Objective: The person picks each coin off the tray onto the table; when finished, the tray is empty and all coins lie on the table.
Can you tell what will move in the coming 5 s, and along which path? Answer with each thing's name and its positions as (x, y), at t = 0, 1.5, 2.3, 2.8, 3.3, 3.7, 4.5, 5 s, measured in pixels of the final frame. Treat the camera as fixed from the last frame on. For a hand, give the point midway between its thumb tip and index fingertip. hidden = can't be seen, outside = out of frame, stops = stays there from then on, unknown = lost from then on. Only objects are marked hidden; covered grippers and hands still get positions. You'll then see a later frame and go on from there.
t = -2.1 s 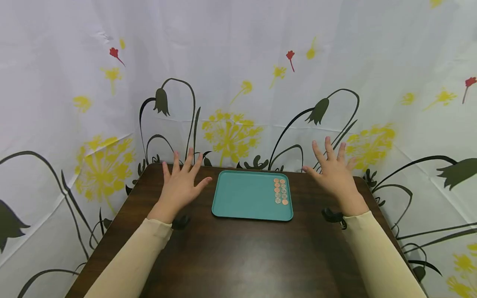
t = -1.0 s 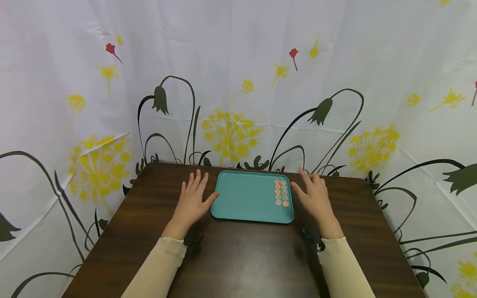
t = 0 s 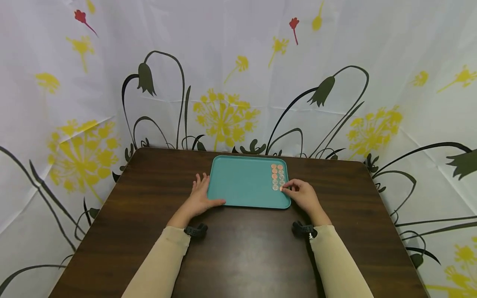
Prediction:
copper coin: (282, 189) hidden (304, 168) stops
right hand: (273, 189) (289, 180) (295, 168) (295, 169) (293, 168) (295, 168) (287, 172) (266, 185)

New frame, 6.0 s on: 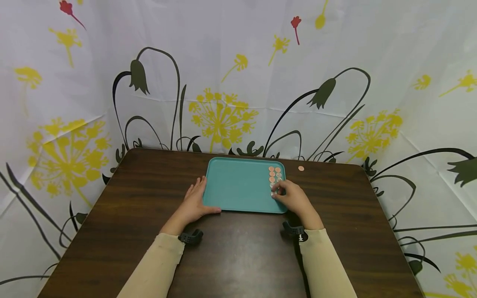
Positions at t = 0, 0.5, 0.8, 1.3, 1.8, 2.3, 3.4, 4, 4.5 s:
silver coin: (274, 195) (277, 193) (281, 188) (296, 178) (310, 170) (311, 169) (307, 170) stops
right hand: (263, 193) (267, 191) (271, 186) (297, 174) (300, 167) (301, 170) (299, 171) (298, 169) (286, 172)

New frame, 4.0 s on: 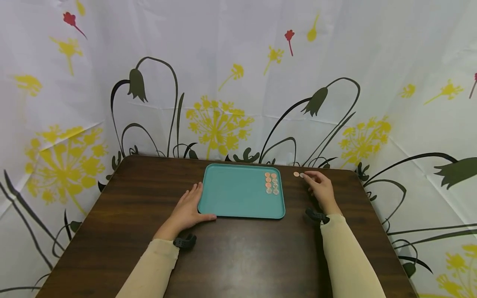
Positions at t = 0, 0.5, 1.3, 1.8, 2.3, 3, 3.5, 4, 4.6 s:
silver coin: (276, 191) (276, 191) (276, 191) (274, 194) (274, 196) (280, 190) hidden hidden (310, 176)
right hand: (293, 174) (282, 177) (268, 188) (263, 193) (264, 194) (271, 188) (291, 179) (308, 172) (302, 176)

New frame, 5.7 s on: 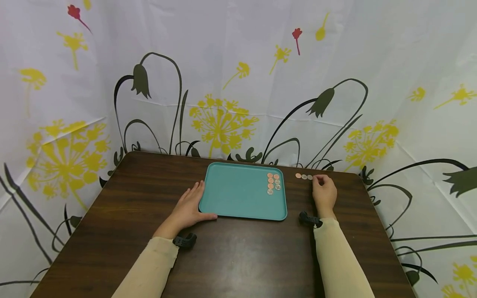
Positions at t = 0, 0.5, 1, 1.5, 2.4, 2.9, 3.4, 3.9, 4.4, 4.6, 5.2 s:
silver coin: (270, 192) (270, 192) (270, 192) (270, 192) (272, 197) (273, 199) (276, 199) (299, 189) (322, 179) (320, 178) (317, 178)
right hand: (304, 176) (313, 175) (305, 179) (276, 183) (262, 196) (263, 198) (266, 198) (298, 179) (312, 178) (309, 178) (308, 177)

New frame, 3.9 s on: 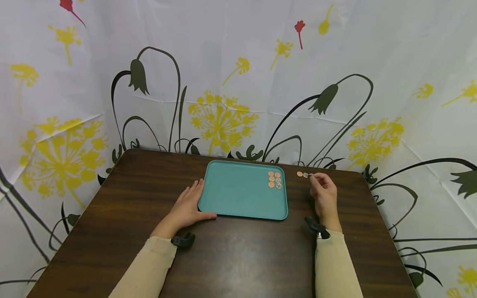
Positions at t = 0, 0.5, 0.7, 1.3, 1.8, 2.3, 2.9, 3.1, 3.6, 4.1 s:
silver coin: (301, 188) (324, 178) (322, 177) stops
right hand: (300, 177) (314, 177) (311, 177) (310, 176) (309, 175) (322, 174) (300, 169) (274, 175) (260, 185) (259, 189)

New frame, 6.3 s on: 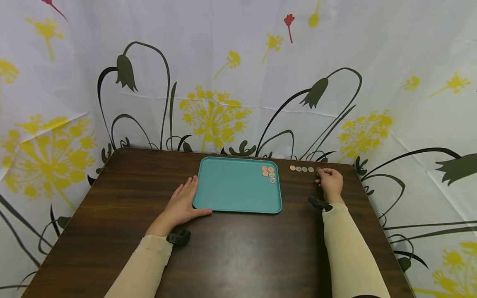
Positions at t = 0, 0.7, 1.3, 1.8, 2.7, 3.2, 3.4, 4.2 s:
right hand: (308, 170) (306, 169) (306, 170) (305, 169) (269, 180) (260, 186) (260, 186) (268, 180)

